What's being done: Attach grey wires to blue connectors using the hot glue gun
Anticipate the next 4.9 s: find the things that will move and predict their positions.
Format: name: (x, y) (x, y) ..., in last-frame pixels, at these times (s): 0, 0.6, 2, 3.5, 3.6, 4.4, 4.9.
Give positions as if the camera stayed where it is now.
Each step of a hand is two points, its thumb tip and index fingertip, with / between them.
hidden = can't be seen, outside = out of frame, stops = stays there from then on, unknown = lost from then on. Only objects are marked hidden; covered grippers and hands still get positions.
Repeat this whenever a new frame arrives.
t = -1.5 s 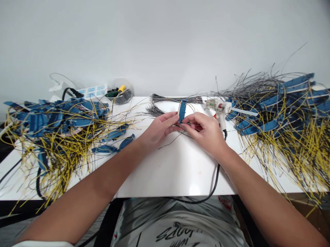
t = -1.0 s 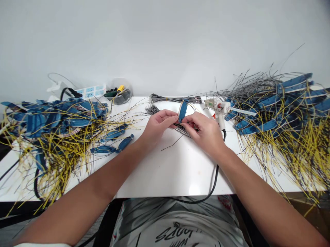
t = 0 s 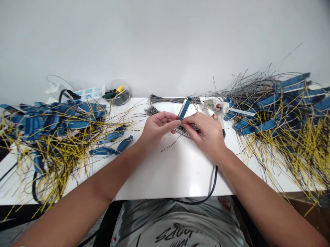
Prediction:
blue connector with yellow and black wires: (184, 109) (185, 109) (179, 112) (182, 114) (182, 114) (189, 113) (190, 114)
left hand: (181, 124)/(179, 120) (182, 126)/(178, 120) (177, 114)/(180, 119) (178, 116)/(182, 120) (178, 117)/(181, 118) (184, 127)/(179, 119) (184, 126)/(181, 118)

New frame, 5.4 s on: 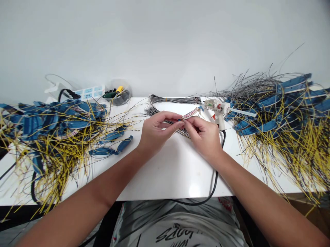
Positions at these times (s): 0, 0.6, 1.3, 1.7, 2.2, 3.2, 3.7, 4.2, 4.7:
blue connector with yellow and black wires: (191, 114) (193, 115) (192, 114) (192, 115) (184, 118) (180, 122) (180, 120) (182, 122) (179, 125)
right hand: (185, 124)/(184, 127) (186, 123)/(185, 127) (186, 124)/(184, 128) (185, 124)/(183, 128) (180, 130)/(181, 134) (185, 123)/(185, 128) (184, 125)/(185, 132) (184, 126)/(184, 131) (186, 122)/(186, 130)

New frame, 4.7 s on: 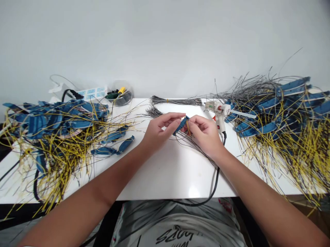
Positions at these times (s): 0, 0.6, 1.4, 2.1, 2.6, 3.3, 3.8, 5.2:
blue connector with yellow and black wires: (180, 126) (180, 126) (176, 117) (183, 112) (182, 110) (184, 111) stops
left hand: (183, 122)/(185, 116) (182, 120)/(186, 119) (176, 114)/(172, 107) (180, 118)/(178, 118) (180, 119)/(181, 111) (181, 120)/(181, 113) stops
right hand: (187, 123)/(187, 130) (188, 121)/(188, 130) (181, 130)/(181, 132) (185, 125)/(184, 129) (187, 127)/(186, 130) (187, 128)/(185, 129) (188, 125)/(188, 127) (189, 129)/(191, 135)

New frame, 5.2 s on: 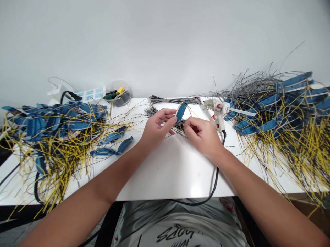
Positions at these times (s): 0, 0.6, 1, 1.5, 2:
blue connector with yellow and black wires: (180, 113) (184, 114) (188, 113) (189, 115) (191, 117)
left hand: (178, 119)/(178, 114) (180, 121)/(180, 115) (179, 119)/(179, 119) (184, 126)/(179, 121) (185, 127)/(182, 120)
right hand: (188, 128)/(190, 134) (183, 130)/(189, 136) (185, 126)/(186, 133) (183, 127)/(180, 131) (184, 127)/(182, 130)

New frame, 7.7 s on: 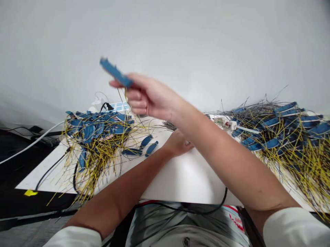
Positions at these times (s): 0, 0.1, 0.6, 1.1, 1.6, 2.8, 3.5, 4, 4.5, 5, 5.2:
blue connector with yellow and black wires: hidden hidden (149, 108) (209, 105) (309, 101) (215, 146) (189, 150) (183, 148) stops
loose bundle of grey wires: (170, 126) (170, 126) (170, 126) (170, 126) (170, 126) (201, 133) (204, 132) (191, 130) (193, 131) (202, 134) (202, 134)
small blue connector: (152, 148) (152, 148) (157, 146) (144, 139) (132, 132) (136, 144) stops

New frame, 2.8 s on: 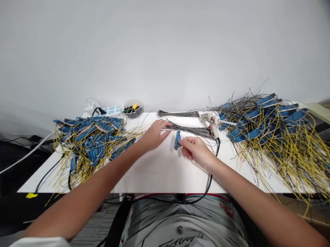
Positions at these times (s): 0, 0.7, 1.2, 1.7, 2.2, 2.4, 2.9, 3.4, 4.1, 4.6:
blue connector with yellow and black wires: (177, 141) (163, 146) (156, 144) (156, 144) (156, 144) (156, 144) (156, 144) (156, 144) (156, 144) hidden
loose bundle of grey wires: (190, 130) (189, 129) (177, 128) (180, 129) (188, 131) stops
single grey wire: hidden hidden hidden hidden (167, 132) (167, 132) (172, 130) (174, 132) (174, 132) (180, 127)
left hand: (171, 130)/(173, 126) (138, 146)/(139, 135) (133, 148)/(135, 136) (129, 150)/(134, 140) (159, 136)/(156, 138) (159, 136)/(156, 135) (167, 128)/(166, 128) (170, 133)/(170, 131) (173, 133)/(174, 132) (179, 127)/(180, 126)
right hand: (177, 140)/(182, 150) (165, 149)/(168, 155) (181, 131)/(180, 130) (180, 133)/(179, 134) (178, 134)/(178, 136) (176, 135)/(177, 134) (177, 135)/(177, 135) (179, 133)/(179, 135) (175, 134)/(175, 132) (180, 128)/(179, 130)

